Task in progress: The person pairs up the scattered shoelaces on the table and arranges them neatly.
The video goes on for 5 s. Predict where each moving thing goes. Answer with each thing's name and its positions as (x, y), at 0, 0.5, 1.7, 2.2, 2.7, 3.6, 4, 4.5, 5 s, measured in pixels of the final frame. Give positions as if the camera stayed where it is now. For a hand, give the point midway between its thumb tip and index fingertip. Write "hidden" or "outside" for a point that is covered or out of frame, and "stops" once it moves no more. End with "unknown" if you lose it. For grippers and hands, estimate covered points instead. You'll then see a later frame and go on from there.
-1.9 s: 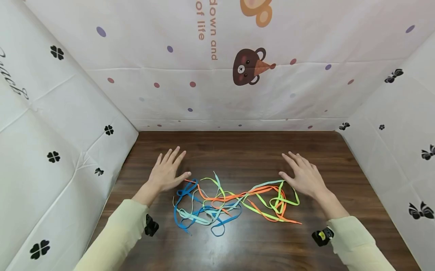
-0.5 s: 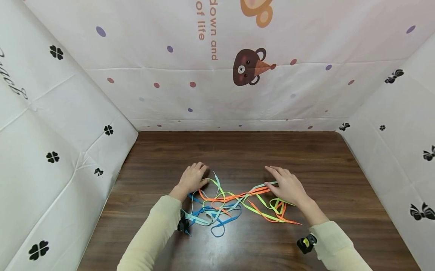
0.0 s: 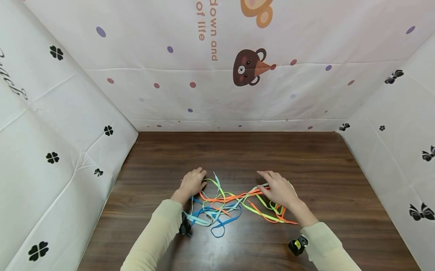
neon green shoelace: (239, 199) (239, 199) (225, 194) (229, 189) (236, 190) (235, 183) (242, 185) (245, 188) (236, 188)
left hand: (207, 183) (205, 183) (197, 182) (188, 180) (180, 181) (167, 183) (173, 185) (182, 185) (182, 183)
right hand: (260, 181) (251, 187) (228, 195) (236, 190) (248, 187) (274, 186) (281, 187) (276, 191) (256, 186)

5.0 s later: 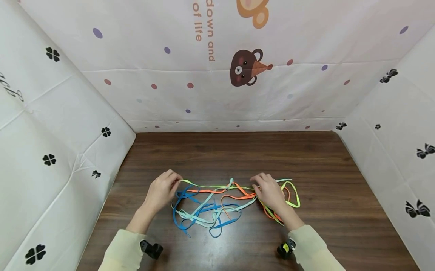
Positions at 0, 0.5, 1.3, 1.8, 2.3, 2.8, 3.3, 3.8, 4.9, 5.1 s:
neon green shoelace: (235, 187) (220, 187) (214, 190) (219, 187) (227, 185) (229, 178) (229, 179) (229, 180) (229, 165) (231, 159)
left hand: (180, 183) (177, 183) (173, 183) (168, 183) (162, 182) (157, 178) (152, 177) (146, 178) (148, 167) (153, 162)
right hand: (254, 185) (226, 187) (219, 193) (226, 190) (238, 189) (253, 182) (267, 184) (281, 185) (312, 164) (312, 157)

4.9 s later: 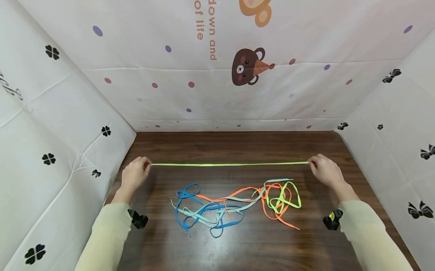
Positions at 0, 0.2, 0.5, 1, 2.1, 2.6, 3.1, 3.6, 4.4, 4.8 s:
neon green shoelace: (230, 165) (232, 159) (234, 157) stops
left hand: (149, 166) (153, 161) (158, 154) (164, 146) (165, 158) (169, 158) (172, 156) (172, 160) (179, 166) (194, 168)
right hand: (314, 164) (314, 157) (311, 150) (307, 145) (308, 159) (305, 160) (302, 160) (302, 162) (297, 168) (293, 175)

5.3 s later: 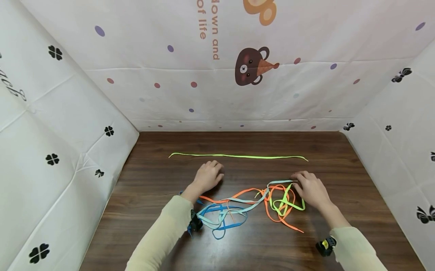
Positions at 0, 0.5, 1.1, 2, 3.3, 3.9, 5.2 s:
neon green shoelace: (289, 203) (289, 203) (289, 203) (277, 204) (284, 190) (269, 195) (237, 193)
left hand: (224, 172) (249, 176) (265, 186) (261, 193) (238, 181) (214, 183) (195, 180)
right hand: (296, 183) (294, 187) (286, 195) (279, 204) (298, 196) (291, 200) (241, 196)

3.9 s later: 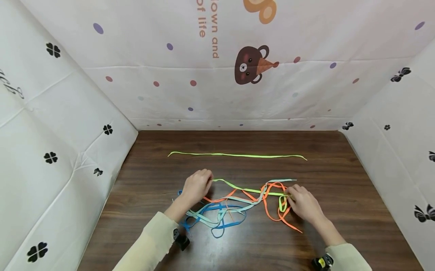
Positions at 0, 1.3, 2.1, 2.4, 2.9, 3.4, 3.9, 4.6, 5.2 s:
neon green shoelace: (268, 193) (236, 192) (238, 185) (237, 182) (235, 181) (231, 184) (227, 180) (224, 175) (226, 172)
left hand: (213, 182) (194, 179) (174, 178) (167, 177) (160, 175) (149, 176) (145, 175) (138, 176) (143, 174)
right hand: (289, 199) (240, 195) (253, 190) (260, 189) (270, 188) (274, 192) (282, 188) (299, 179) (311, 173)

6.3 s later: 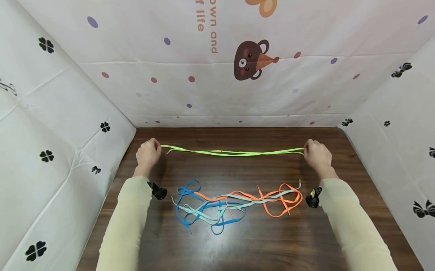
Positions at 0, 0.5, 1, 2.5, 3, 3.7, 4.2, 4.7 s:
left hand: (157, 147) (161, 144) (165, 153) (167, 158) (166, 158) (166, 161) (173, 168) (177, 183)
right hand: (312, 149) (311, 147) (309, 154) (303, 161) (303, 160) (303, 161) (296, 163) (285, 168)

